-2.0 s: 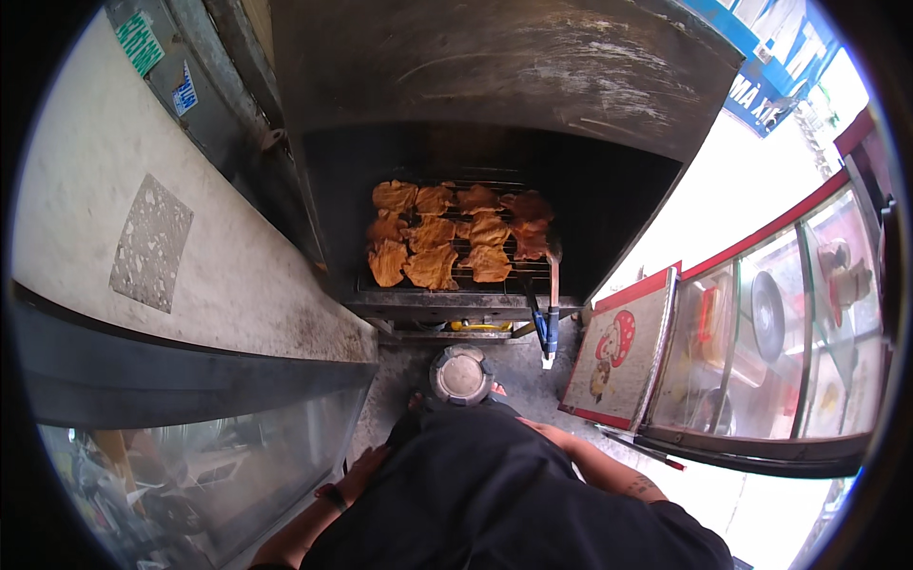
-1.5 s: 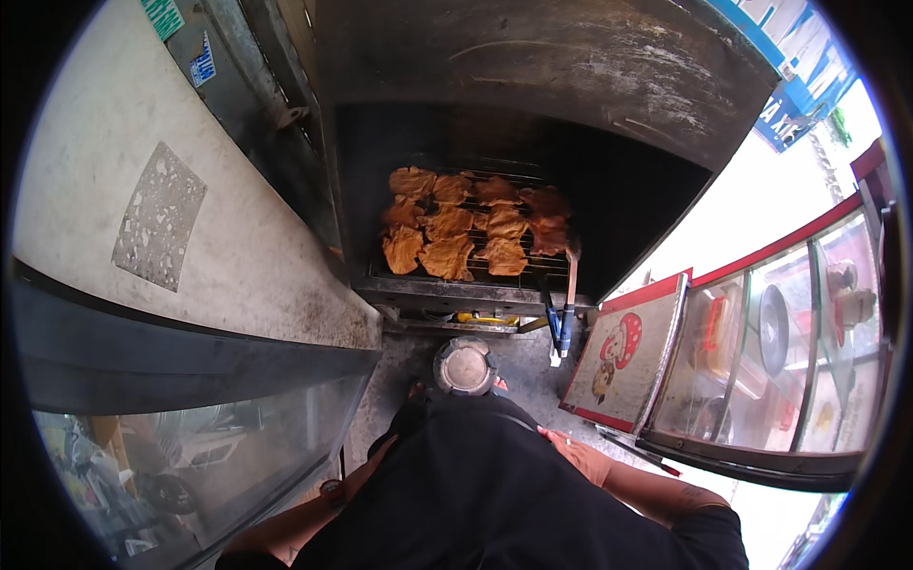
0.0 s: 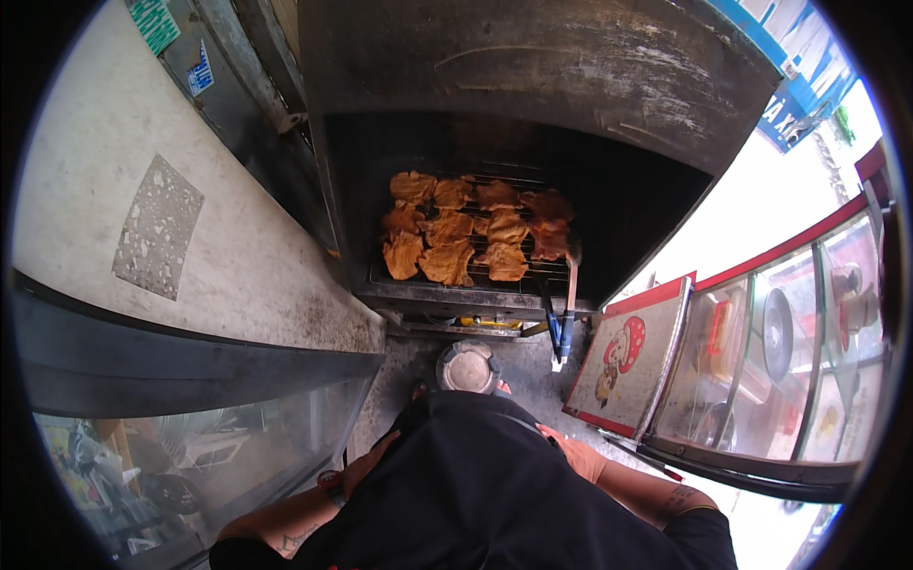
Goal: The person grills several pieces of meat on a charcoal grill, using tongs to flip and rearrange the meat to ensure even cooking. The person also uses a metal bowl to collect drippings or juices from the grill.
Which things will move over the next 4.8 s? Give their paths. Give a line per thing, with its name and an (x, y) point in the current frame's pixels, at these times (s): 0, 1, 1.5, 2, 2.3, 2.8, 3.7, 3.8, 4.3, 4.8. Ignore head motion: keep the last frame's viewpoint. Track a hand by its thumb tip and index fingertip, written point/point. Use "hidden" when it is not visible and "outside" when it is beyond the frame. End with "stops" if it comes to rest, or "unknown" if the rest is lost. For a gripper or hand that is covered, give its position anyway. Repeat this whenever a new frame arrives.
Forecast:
metal tongs with blue handles: (562, 308) (562, 308) (562, 308) (562, 308) (561, 301) (536, 297) (528, 299) (540, 296) (544, 265) (547, 257)
left hand: (396, 481)/(394, 434) (401, 477)/(397, 426) (398, 468)/(397, 425) (400, 473)/(400, 426) (394, 476)/(394, 430) (391, 475)/(390, 432) outside outside outside (431, 500)/(464, 451)
right hand: (545, 481)/(538, 433) (545, 480)/(538, 433) (546, 480)/(539, 434) (592, 329)/(569, 335) (571, 321)/(560, 336) (541, 318)/(543, 330) (538, 334)/(557, 326) (544, 335)/(559, 327) (550, 285)/(554, 294) (556, 269)/(555, 283)

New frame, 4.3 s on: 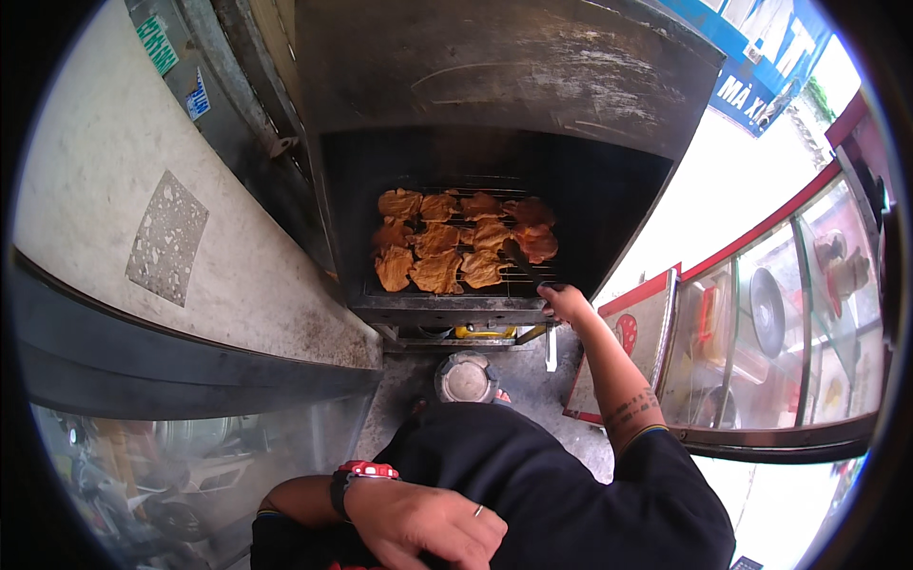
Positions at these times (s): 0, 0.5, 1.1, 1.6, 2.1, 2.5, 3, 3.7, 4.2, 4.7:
metal tongs with blue handles: (529, 269) (531, 261) (535, 252) (504, 260) (515, 255) (535, 291) (539, 296) stops
orange marinated meat slice: (489, 235) (489, 235) (510, 211) (477, 235) stops
left hand: outside (434, 492)/(463, 444) (370, 478)/(365, 478) (374, 449)/(375, 447) (367, 466)/(365, 466) (374, 464)/(371, 460) (385, 410)/(383, 409) (459, 393)/(460, 379) stops
right hand: (538, 289)/(542, 298) (542, 273)/(542, 287) (546, 283)/(560, 264) (512, 285)/(531, 274) (517, 268)/(528, 252) (548, 305)/(538, 324) (543, 316)/(526, 334) (364, 458)/(358, 445) (424, 429)/(417, 417) (450, 411)/(414, 380)

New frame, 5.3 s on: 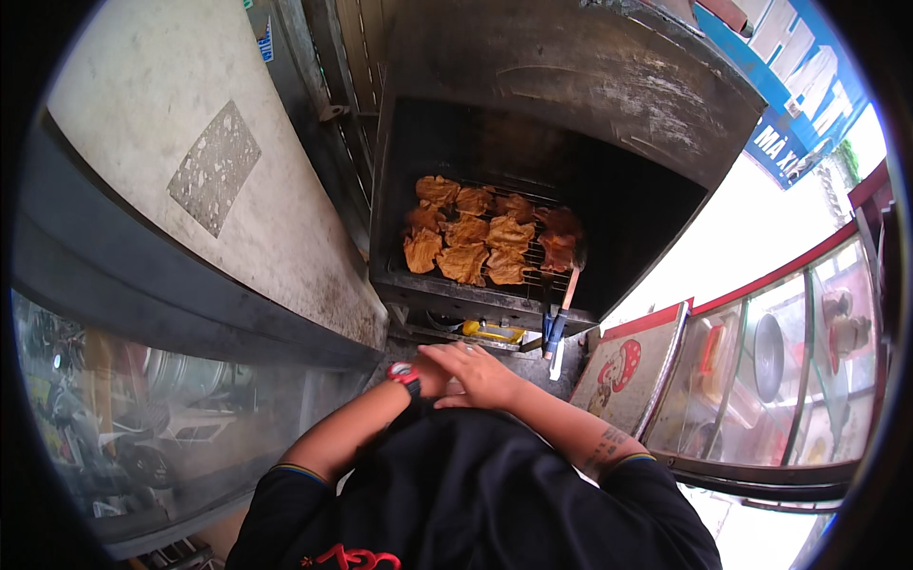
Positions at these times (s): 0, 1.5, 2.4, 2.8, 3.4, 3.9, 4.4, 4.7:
left hand: (466, 381)/(469, 362) (377, 413)/(369, 420) (350, 475)/(354, 449) (381, 453)/(386, 424) (369, 444)/(383, 423) stops
right hand: (439, 403)/(427, 350) (504, 425)/(513, 421) (550, 496)/(536, 460) (520, 478)/(513, 448) stops

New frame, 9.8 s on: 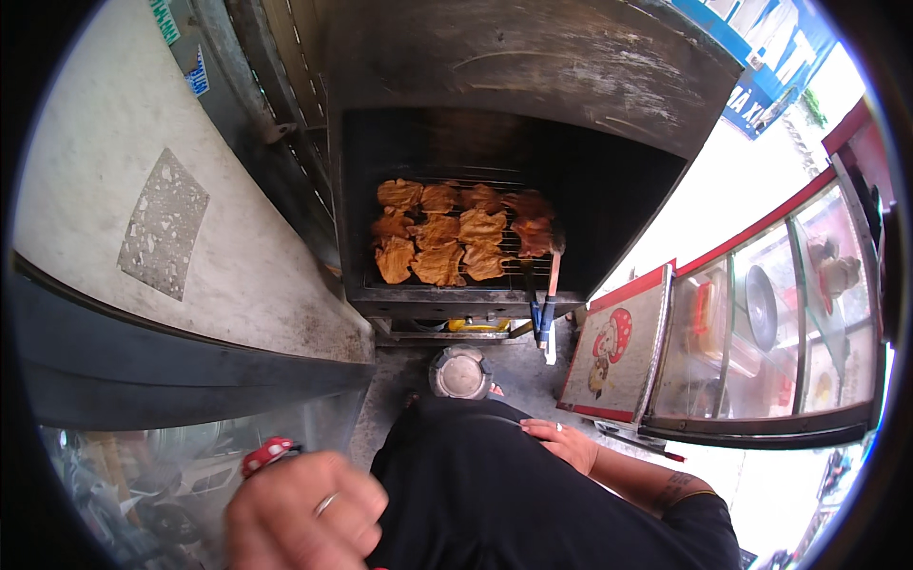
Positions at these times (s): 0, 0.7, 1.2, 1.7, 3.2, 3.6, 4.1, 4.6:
left hand: outside outside (423, 479)/(455, 448) (396, 472)/(400, 440) (414, 497)/(421, 463) (412, 497)/(420, 461) (161, 407)/(101, 435) (166, 366)/(98, 392)
right hand: (540, 470)/(533, 445) (536, 476)/(519, 441) (535, 484)/(527, 444) (546, 471)/(540, 444) (702, 529)/(710, 540) (594, 396)/(592, 356) (411, 217)/(431, 181) (392, 213)/(413, 187)

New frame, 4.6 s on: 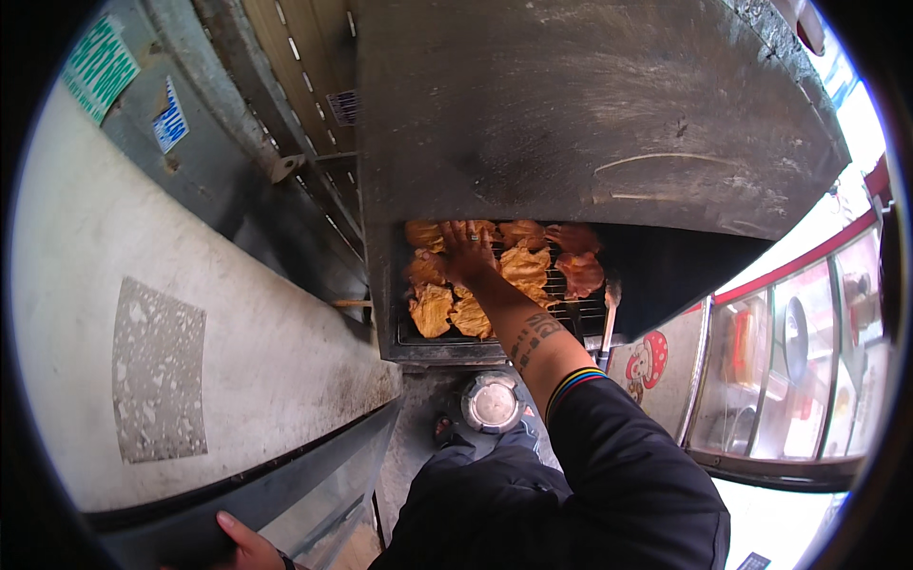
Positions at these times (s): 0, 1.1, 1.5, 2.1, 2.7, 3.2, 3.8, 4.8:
left hand: (209, 509)/(153, 560) (229, 518)/(155, 564) unknown

